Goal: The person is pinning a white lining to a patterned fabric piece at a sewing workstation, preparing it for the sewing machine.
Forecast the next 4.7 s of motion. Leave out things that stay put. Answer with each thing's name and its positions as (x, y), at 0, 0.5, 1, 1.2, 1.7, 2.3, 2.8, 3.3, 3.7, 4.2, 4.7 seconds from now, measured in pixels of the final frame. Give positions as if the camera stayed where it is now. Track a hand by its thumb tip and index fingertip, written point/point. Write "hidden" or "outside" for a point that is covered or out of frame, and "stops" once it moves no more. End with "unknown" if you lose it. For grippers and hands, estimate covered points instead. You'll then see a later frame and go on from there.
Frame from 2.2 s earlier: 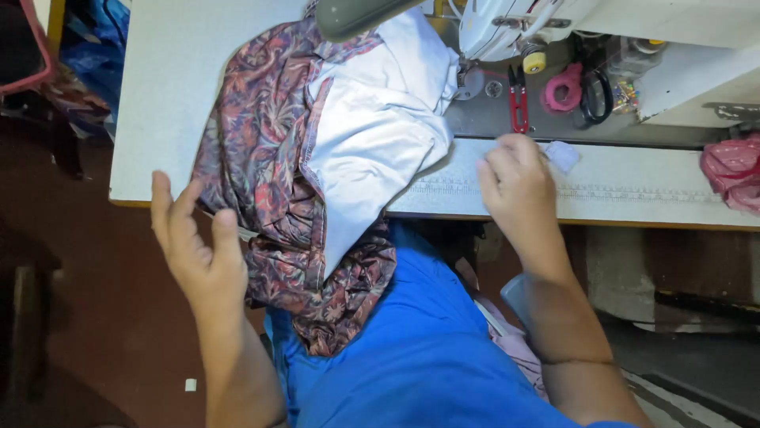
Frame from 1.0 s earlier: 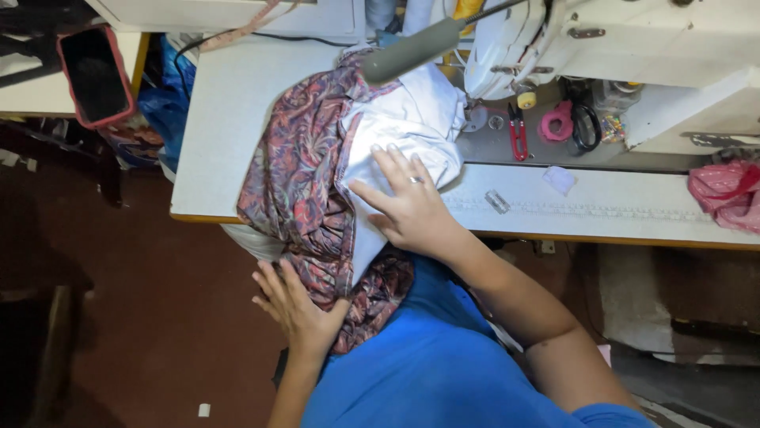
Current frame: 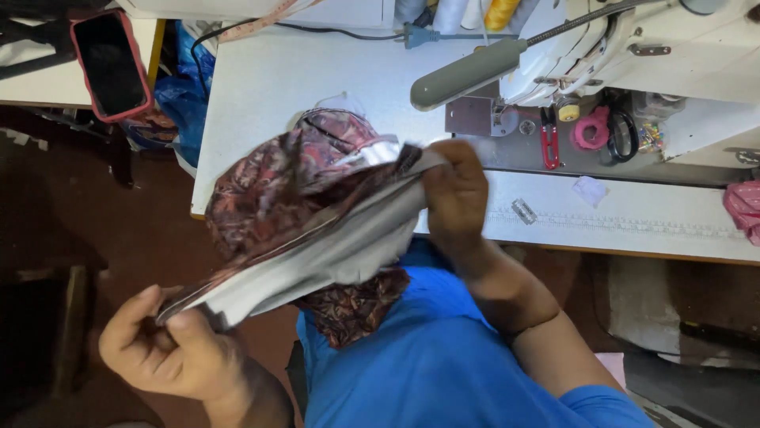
patterned garment with white lining: (327, 226) (326, 209) (319, 210) (253, 147) (338, 94) (354, 83) (338, 103) (335, 92) stops
left hand: (180, 313)/(148, 302) (287, 288)/(205, 260) (298, 276)/(260, 273) (221, 258)/(183, 272) (278, 66)/(235, 32) (322, 122)/(316, 111) (407, 217)/(371, 164) (374, 129)/(364, 92) (369, 128)/(365, 93) (373, 132)/(360, 92) (383, 136)/(362, 92)
right hand: (434, 164)/(427, 162) (392, 196)/(405, 129) (410, 183)/(400, 162) (410, 118)/(412, 102) (400, 193)/(406, 139) (480, 95)/(470, 62) (393, 176)/(392, 133) (389, 93)/(383, 60) (388, 170)/(395, 123) (420, 211)/(428, 170) (525, 249)/(543, 222)

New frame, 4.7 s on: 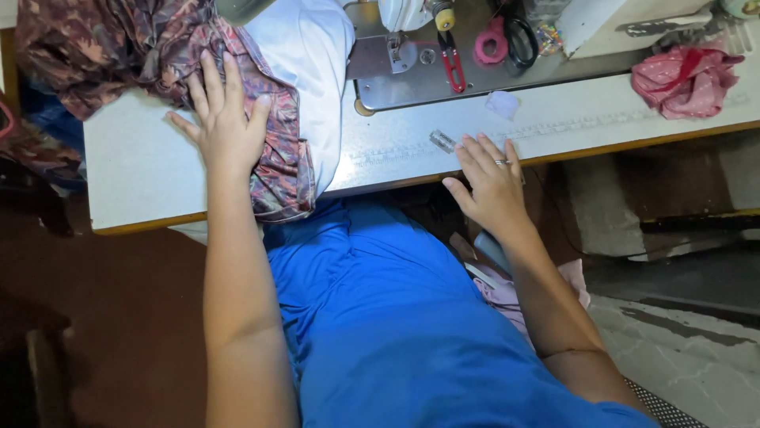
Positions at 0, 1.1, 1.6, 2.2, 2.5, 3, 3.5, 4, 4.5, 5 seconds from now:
patterned garment with white lining: (237, 65) (237, 65) (237, 65) (237, 65) (237, 65) (237, 65) (217, 69) (226, 73) stops
metal razor blade: (443, 141) (443, 141) (443, 141) (443, 141) (432, 153) (392, 123) (347, 91) (328, 85) (309, 80) (291, 74)
left hand: (265, 96)/(228, 55) (361, 195)/(347, 193) (301, 177)/(292, 166) (238, 185)/(212, 170) (222, 205)/(185, 198) (191, 221)/(123, 217) (288, 111)/(285, 115) (268, 133)/(263, 107) (308, 161)/(279, 119) (283, 109)/(266, 122)
right hand: (447, 179)/(457, 148) (432, 177)/(449, 139) (425, 179)/(443, 144) (423, 168)/(439, 141) (421, 168)/(433, 148) (436, 154)/(440, 154) (350, 91)/(349, 84) (327, 93)/(323, 90) (304, 97)/(307, 82) (291, 85)/(291, 87)

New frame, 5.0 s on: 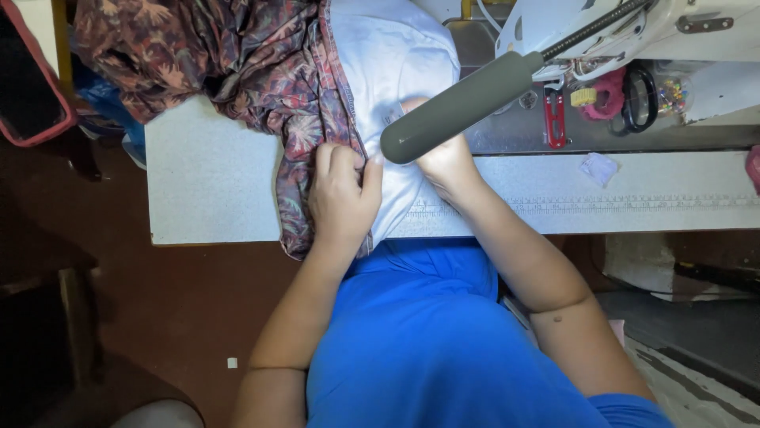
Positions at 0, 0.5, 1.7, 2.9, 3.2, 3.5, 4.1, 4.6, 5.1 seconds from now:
metal razor blade: (393, 117) (386, 113) (365, 150) (361, 156) (361, 160) (363, 156) (362, 162) (372, 150) (364, 159)
left hand: (380, 159)/(359, 169) (360, 148)/(347, 162) (343, 153)/(345, 162) (338, 158)/(340, 170) (339, 158)/(340, 170) (333, 159)/(337, 172) (333, 160)/(337, 174) (348, 162)/(338, 173) (343, 168)/(336, 174)
right hand: (392, 130)/(392, 133) (387, 121)/(389, 119) (368, 154)/(377, 158) (366, 162)/(382, 168) (367, 165)/(382, 171) (367, 163)/(366, 140) (366, 170)/(384, 173) (374, 156)/(393, 159) (367, 166)/(382, 168)

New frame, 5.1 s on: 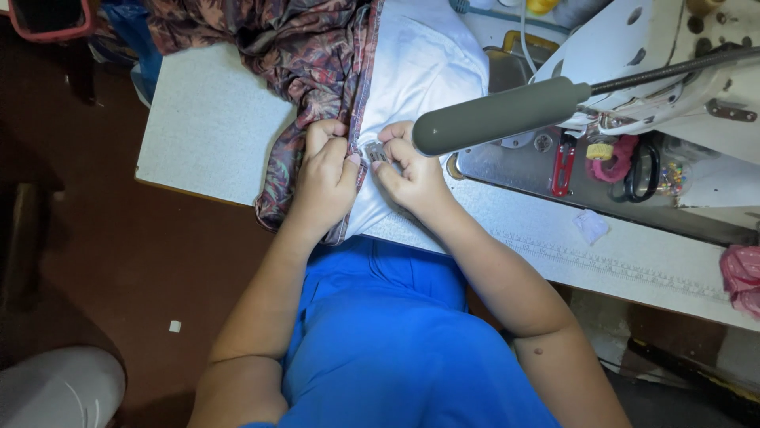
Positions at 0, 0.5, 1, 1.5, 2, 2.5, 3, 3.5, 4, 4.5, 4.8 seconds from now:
patterned garment with white lining: (338, 69) (338, 73) (339, 75) (340, 75) (340, 73) (340, 73) (340, 77) (339, 77) (338, 76) (340, 64) (346, 39)
metal razor blade: (376, 153) (370, 155) (369, 161) (368, 158) (395, 141) (373, 159) (367, 165) (368, 165) (367, 172) (390, 125) (389, 127)
left hand: (353, 155)/(345, 159) (353, 156)/(343, 161) (348, 158)/(340, 164) (350, 159)/(342, 163) (355, 161)/(343, 167) (352, 168)/(344, 169) (351, 169)/(344, 170) (341, 168)/(338, 172) (338, 168)/(335, 171) (369, 149)/(343, 138) (365, 109)/(355, 108)
right hand: (378, 161)/(391, 166) (371, 165)/(385, 171) (373, 170)/(387, 174) (371, 167)/(384, 173) (390, 152)/(393, 147) (372, 166)/(383, 173) (367, 172)/(381, 178) (367, 172)/(381, 179) (365, 179)/(384, 182) (386, 134)/(393, 134) (403, 111)/(410, 98)

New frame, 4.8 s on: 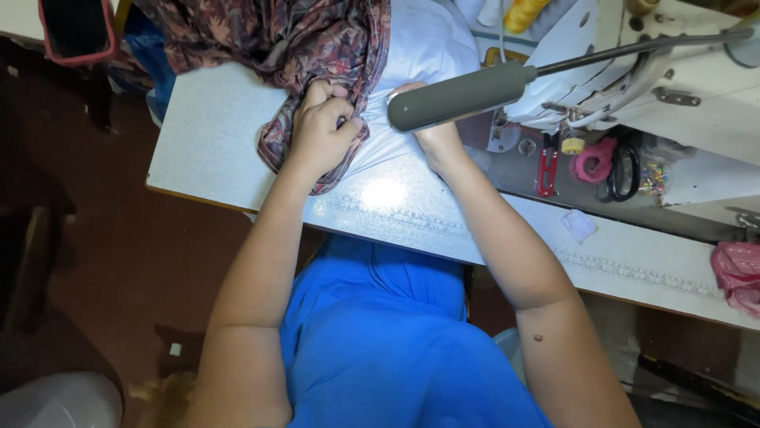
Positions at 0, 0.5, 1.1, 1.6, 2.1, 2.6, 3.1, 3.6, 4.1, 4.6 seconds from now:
patterned garment with white lining: (338, 59) (333, 67) (337, 72) (337, 73) (335, 71) (334, 72) (332, 65) (329, 34) (325, 41) (333, 42)
metal razor blade: (379, 137) (377, 141) (375, 146) (373, 145) (371, 146) (375, 145) (393, 121) (414, 92) (428, 94) (410, 100)
left hand: (357, 121)/(348, 121) (384, 153)/(360, 156) (358, 155)/(356, 152) (358, 153)/(355, 153) (352, 152)/(351, 154) (345, 149)/(348, 154) (353, 132)/(358, 130) (366, 69)/(372, 65) (385, 111)/(368, 104) (371, 112)/(365, 92)
right hand: (392, 122)/(398, 110) (396, 122)/(394, 125) (380, 144)/(381, 143) (377, 153)/(381, 138) (378, 155)/(378, 138) (375, 155)/(377, 134) (396, 135)/(396, 110) (412, 104)/(413, 108) (409, 120)/(419, 124) (408, 102)/(414, 109)

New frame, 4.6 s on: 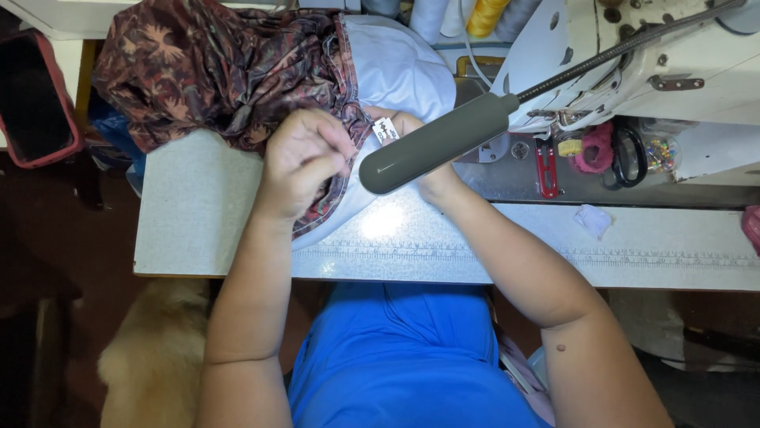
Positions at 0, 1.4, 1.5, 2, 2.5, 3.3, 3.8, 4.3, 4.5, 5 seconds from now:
patterned garment with white lining: (291, 93) (280, 96) (279, 98) (281, 94) (281, 95) (281, 95) (279, 93) (277, 93) (279, 92) (290, 115)
metal razor blade: (385, 131) (365, 139) (359, 138) (352, 141) (347, 140) (345, 141) (361, 132) (392, 106) hidden hidden
left hand: (346, 155)/(335, 137) (336, 144)/(338, 154) (336, 141)/(335, 150) (335, 143)/(329, 149) (334, 143)/(327, 149) (323, 143)/(320, 148) (325, 132)/(326, 139) (341, 162)/(344, 120) (325, 149)/(328, 104) (333, 270)/(308, 278)
right hand: (384, 134)/(392, 139) (361, 141)/(370, 148) (358, 146)/(370, 154) (352, 145)/(365, 158) (349, 145)/(361, 158) (347, 147)/(361, 158) (359, 141)/(373, 147) (382, 119)/(388, 111) (400, 116)/(401, 102) (361, 138)/(363, 126)

